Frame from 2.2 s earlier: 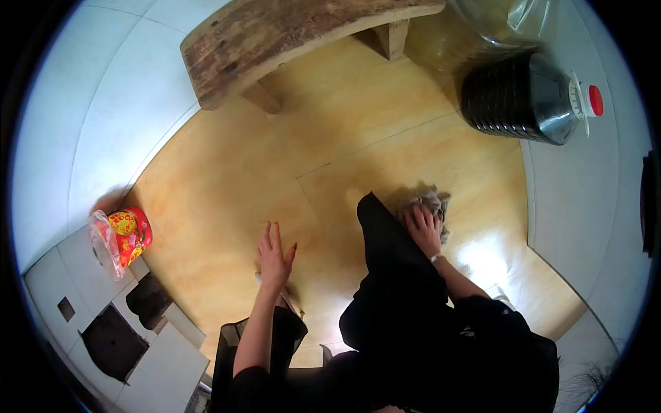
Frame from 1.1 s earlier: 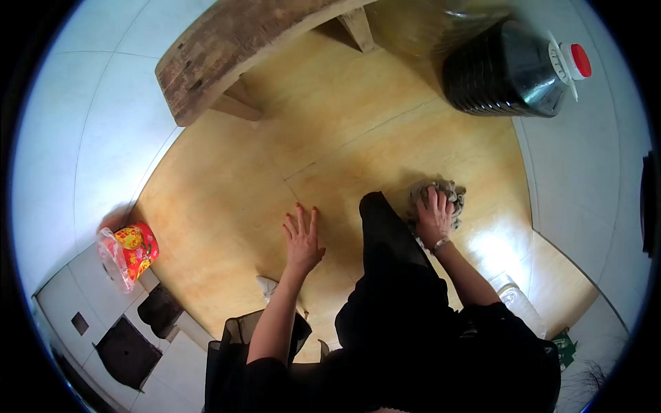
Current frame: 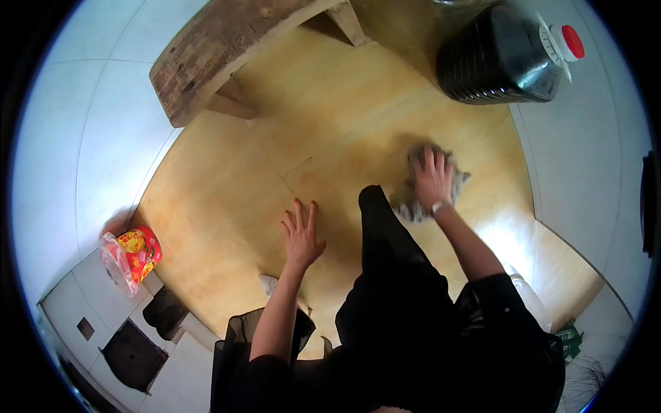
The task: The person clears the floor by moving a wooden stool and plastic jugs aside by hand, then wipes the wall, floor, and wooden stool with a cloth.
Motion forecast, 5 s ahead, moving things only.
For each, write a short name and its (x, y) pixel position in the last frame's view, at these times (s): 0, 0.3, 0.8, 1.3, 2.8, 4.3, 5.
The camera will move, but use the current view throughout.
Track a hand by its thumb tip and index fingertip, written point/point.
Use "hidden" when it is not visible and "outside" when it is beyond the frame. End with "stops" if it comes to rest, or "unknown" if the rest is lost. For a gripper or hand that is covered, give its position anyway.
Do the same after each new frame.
gray cleaning cloth: (433, 181) (434, 180) (405, 146) (452, 201) (437, 200) (286, 271) (256, 273)
left hand: (321, 244)/(312, 204) (320, 242)/(311, 203) (322, 241)/(312, 202) (321, 240)/(311, 212) (320, 244)/(309, 215) (305, 378)/(307, 372) (335, 402)/(334, 397)
right hand: (421, 175)/(418, 162) (419, 185)/(416, 173) (379, 161)/(378, 141) (433, 210)/(428, 177) (421, 193)/(417, 160) (295, 271)/(276, 277) (274, 280)/(255, 286)

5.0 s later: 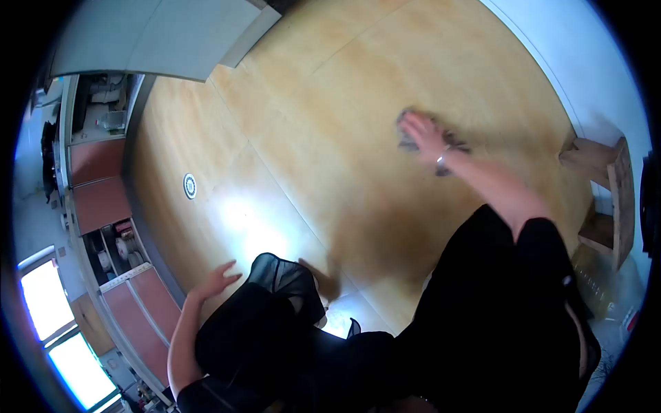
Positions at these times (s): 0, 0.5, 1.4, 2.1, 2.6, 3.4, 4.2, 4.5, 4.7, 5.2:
gray cleaning cloth: (429, 138) (376, 218) (378, 175) (367, 206) (413, 199) (448, 208) (390, 231) (379, 225) (384, 216) (399, 223)
left hand: (239, 274)/(234, 262) (294, 196)/(280, 155) (295, 180)/(280, 129) unknown
right hand: (418, 160)/(404, 133) (375, 222)/(365, 198) (363, 183)/(366, 160) (361, 207)/(360, 183) (426, 214)/(448, 203) (448, 199)/(460, 203) (388, 222)/(395, 216) (368, 222)/(372, 214) (377, 216)/(382, 209) (392, 215)/(398, 209)

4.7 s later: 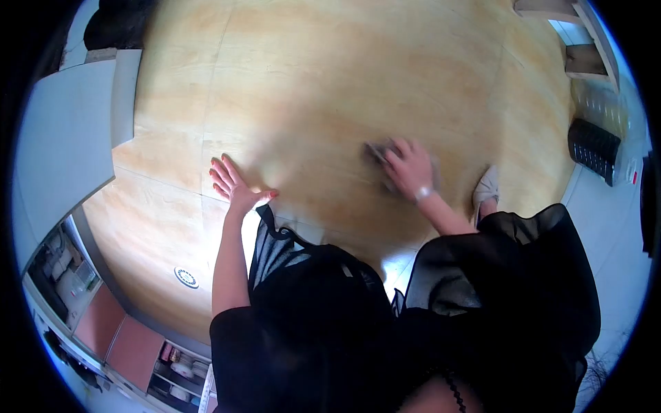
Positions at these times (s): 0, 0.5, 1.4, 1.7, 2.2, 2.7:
gray cleaning cloth: (399, 166) (418, 163) (412, 121) (466, 105) (293, 93) (377, 167)
right hand: (391, 172)/(392, 162) (405, 160)/(407, 150) (412, 116)/(417, 106) (466, 89)/(476, 86) (278, 122)/(261, 112) (374, 173)/(357, 159)

